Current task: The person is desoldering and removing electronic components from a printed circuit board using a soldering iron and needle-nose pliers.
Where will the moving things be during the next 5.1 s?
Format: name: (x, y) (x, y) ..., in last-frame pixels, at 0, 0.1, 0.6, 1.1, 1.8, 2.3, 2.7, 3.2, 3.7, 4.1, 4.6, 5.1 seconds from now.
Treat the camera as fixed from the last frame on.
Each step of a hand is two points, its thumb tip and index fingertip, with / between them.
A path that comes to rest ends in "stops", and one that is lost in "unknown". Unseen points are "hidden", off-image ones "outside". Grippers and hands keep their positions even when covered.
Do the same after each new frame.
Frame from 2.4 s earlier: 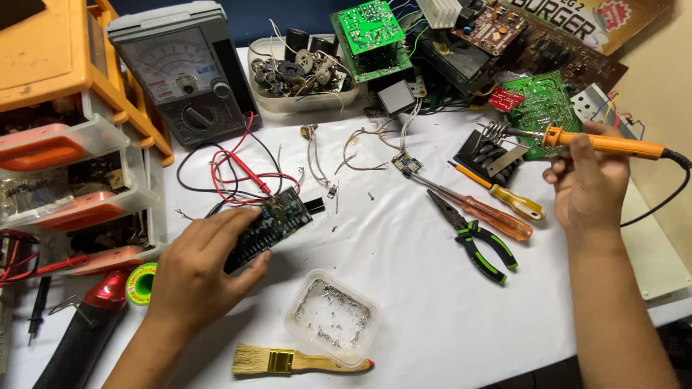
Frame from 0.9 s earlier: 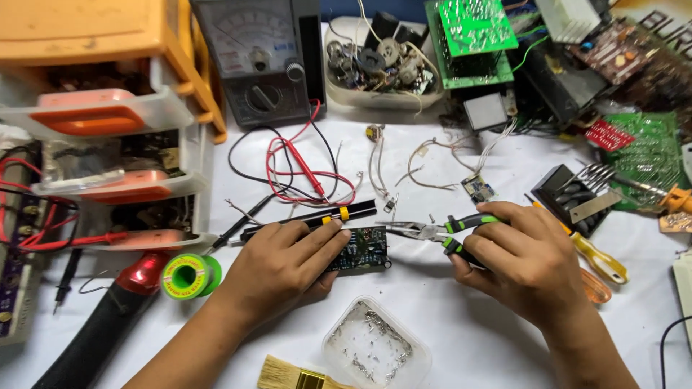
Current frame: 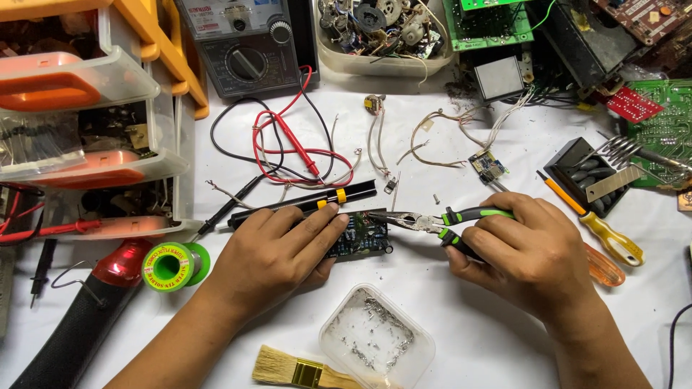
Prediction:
dark green rectangular circuit board: (335, 237) (334, 237) (333, 236) (334, 235) (335, 236) (333, 236) (331, 237) (329, 238) (356, 272) (356, 273) (323, 246) (326, 243)
green and black needle-nose pliers: (446, 227) (445, 227) (455, 218) (464, 213) (495, 204) (488, 319) (448, 329) (449, 314) (447, 321) (469, 331) (480, 227) (451, 231)
left hand: (327, 248)/(343, 220) (324, 247)/(342, 219) (326, 248)/(340, 218) (327, 248)/(341, 218) (327, 250)/(341, 219) (327, 251)/(341, 220) (324, 252)/(341, 219) (330, 252)/(343, 223) (368, 346)/(361, 255) (369, 321)/(364, 255) (332, 267)/(324, 225) (337, 265)/(329, 226)
right hand: (449, 240)/(476, 244) (445, 241)/(476, 245) (462, 234)/(483, 234) (470, 225)/(492, 232) (500, 219)/(525, 228) (501, 350)/(528, 336) (463, 352)/(492, 348) (458, 335)/(491, 341) (453, 345)/(491, 346) (480, 358)/(510, 352) (490, 247)/(521, 256) (458, 246)/(489, 256)

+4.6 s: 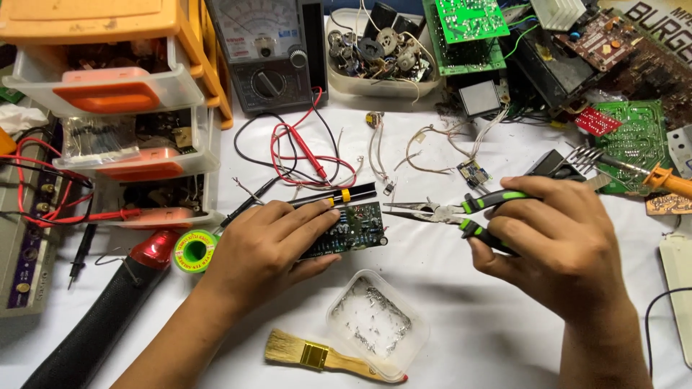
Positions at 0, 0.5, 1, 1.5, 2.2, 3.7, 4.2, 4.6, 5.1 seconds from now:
dark green rectangular circuit board: (332, 231) (334, 230) (333, 230) (336, 227) (332, 224) (363, 259) (350, 251) stops
green and black needle-nose pliers: (464, 216) (440, 220) (439, 224) (442, 224) (452, 247) (443, 294) (466, 234) (458, 238) (456, 240)
left hand: (339, 250)/(333, 212) (343, 249)/(337, 215) (342, 249)/(335, 215) (345, 248)/(342, 214) (338, 241)/(339, 211) (369, 307)/(363, 246) (356, 272)/(350, 235) stops
right hand: (471, 229)/(497, 235) (446, 230)/(471, 238) (445, 235)/(470, 241) (448, 239)/(473, 238) (469, 259)/(484, 257) (460, 310)/(470, 304) (473, 249)/(496, 255) (465, 251)/(488, 258) (462, 256)/(483, 254)

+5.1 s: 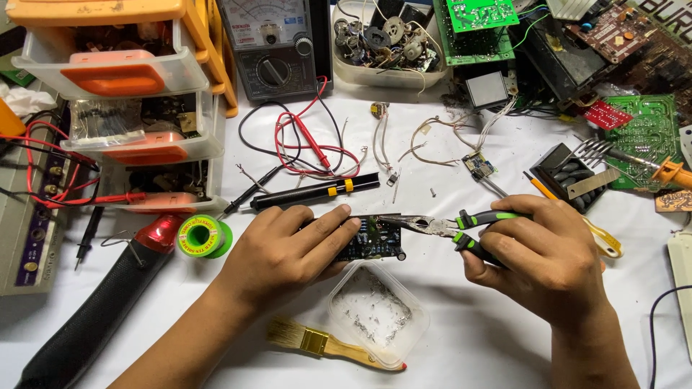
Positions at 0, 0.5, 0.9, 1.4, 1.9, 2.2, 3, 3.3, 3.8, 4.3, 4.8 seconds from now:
dark green rectangular circuit board: (349, 238) (346, 233) (347, 231) (339, 230) (340, 232) (339, 235) (335, 228) (334, 227) (331, 221) (332, 217) (364, 240)
green and black needle-nose pliers: (457, 229) (456, 229) (455, 224) (447, 220) (445, 223) (445, 226) (453, 229) (454, 229) (437, 278) (440, 275) (441, 284)
left hand: (353, 256)/(352, 222) (353, 253)/(347, 214) (347, 253)/(345, 211) (343, 248)/(339, 211) (346, 253)/(342, 214) (347, 253)/(342, 216) (334, 235)/(340, 212) (335, 238)/(338, 213) (333, 242)/(334, 204) (333, 242)/(332, 199) (384, 299)/(362, 218)
right hand: (464, 246)/(485, 244) (461, 251)/(485, 245) (462, 241)/(483, 240) (451, 238)/(473, 235) (449, 246)/(471, 237) (451, 246)/(476, 240) (471, 242)/(474, 240) (467, 244)/(481, 240) (450, 296)/(465, 289) (452, 295)/(475, 290) (455, 301)/(484, 304)

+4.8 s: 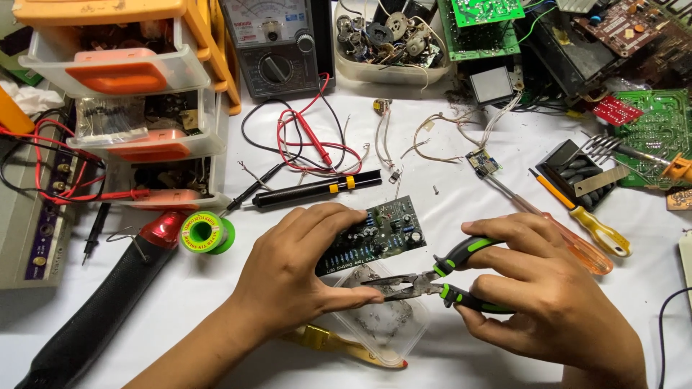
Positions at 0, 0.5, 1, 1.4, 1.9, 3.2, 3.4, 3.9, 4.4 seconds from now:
dark green rectangular circuit board: (363, 237) (364, 245) (352, 237) (348, 238) (352, 242) (343, 234) (335, 221) (334, 220) (346, 237)
green and black needle-nose pliers: (441, 282) (446, 282) (455, 286) (485, 229) (458, 239) (474, 238) (470, 262) (443, 279) (482, 237)
left hand: (383, 296)/(361, 215) (375, 297)/(364, 224) (362, 279)/(351, 217) (358, 259)/(349, 219) (360, 262)/(355, 222) (345, 249)/(348, 217) (343, 246)/(337, 203) (342, 242)/(336, 202) (351, 261)/(345, 217)
right hand: (454, 299)/(484, 302) (459, 301)/(483, 298) (466, 308)/(496, 306) (494, 241)/(515, 251) (467, 252)/(491, 260) (486, 253)/(512, 257) (478, 275)/(514, 276) (459, 297)/(475, 293) (487, 257)/(511, 258)

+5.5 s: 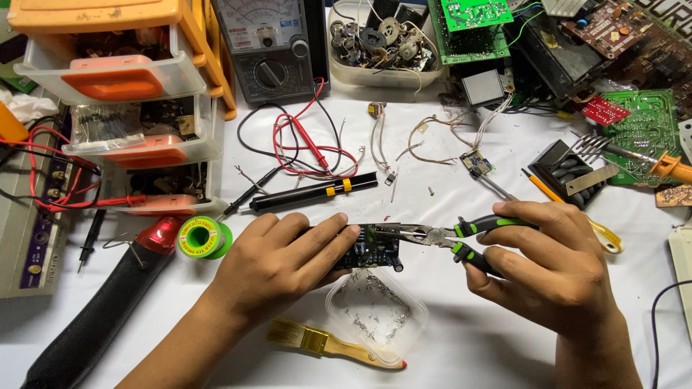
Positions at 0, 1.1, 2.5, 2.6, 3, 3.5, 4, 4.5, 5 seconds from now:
dark green rectangular circuit board: (348, 246) (349, 246) (344, 250) (344, 252) (346, 260) (349, 269) (353, 280) (351, 270) (334, 235)
green and black needle-nose pliers: (456, 239) (460, 240) (453, 242) (454, 243) (457, 245) (456, 252) (458, 257) (456, 248) (471, 211)
left hand: (348, 260)/(353, 228) (339, 248)/(352, 228) (334, 246)/(353, 234) (334, 247)/(353, 233) (333, 252)/(355, 240) (330, 257)/(355, 253) (334, 268)/(358, 261) (331, 258)/(354, 252) (336, 262)/(335, 212)
right hand: (465, 255)/(489, 260) (468, 255)/(497, 267) (460, 259)/(493, 257) (463, 257)/(496, 257) (467, 258)/(492, 252) (470, 263)/(493, 256) (472, 268)/(489, 259) (467, 260)/(482, 255) (479, 230)/(499, 230)

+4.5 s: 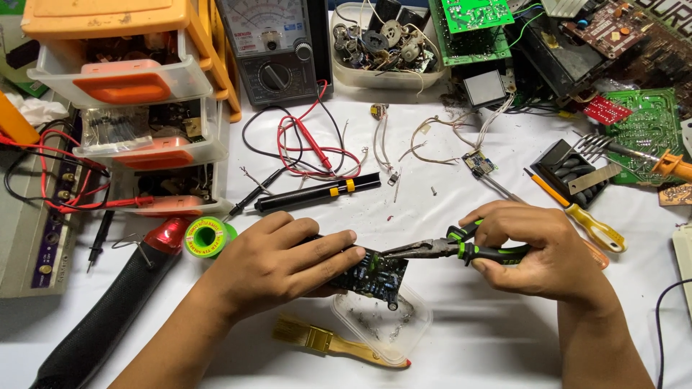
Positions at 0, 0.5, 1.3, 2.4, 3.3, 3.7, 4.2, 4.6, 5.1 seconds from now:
dark green rectangular circuit board: (356, 268) (339, 234) (335, 231) (331, 235) (333, 237) (335, 254) stops
green and black needle-nose pliers: (460, 246) (474, 210) (464, 249) stops
orange soldering iron: (668, 164) (668, 164) (668, 164) outside (616, 223) (569, 250) (505, 262) (499, 260) (498, 261)
left hand: (336, 256)/(359, 250) (341, 260)/(340, 211) (326, 215)/(347, 221) (326, 222)/(343, 227) (325, 222)/(346, 236) (331, 239)/(333, 259) (331, 238)/(313, 267) stops
right hand: (470, 258)/(485, 253) (482, 228)/(502, 228) (467, 285)/(476, 268) outside unknown

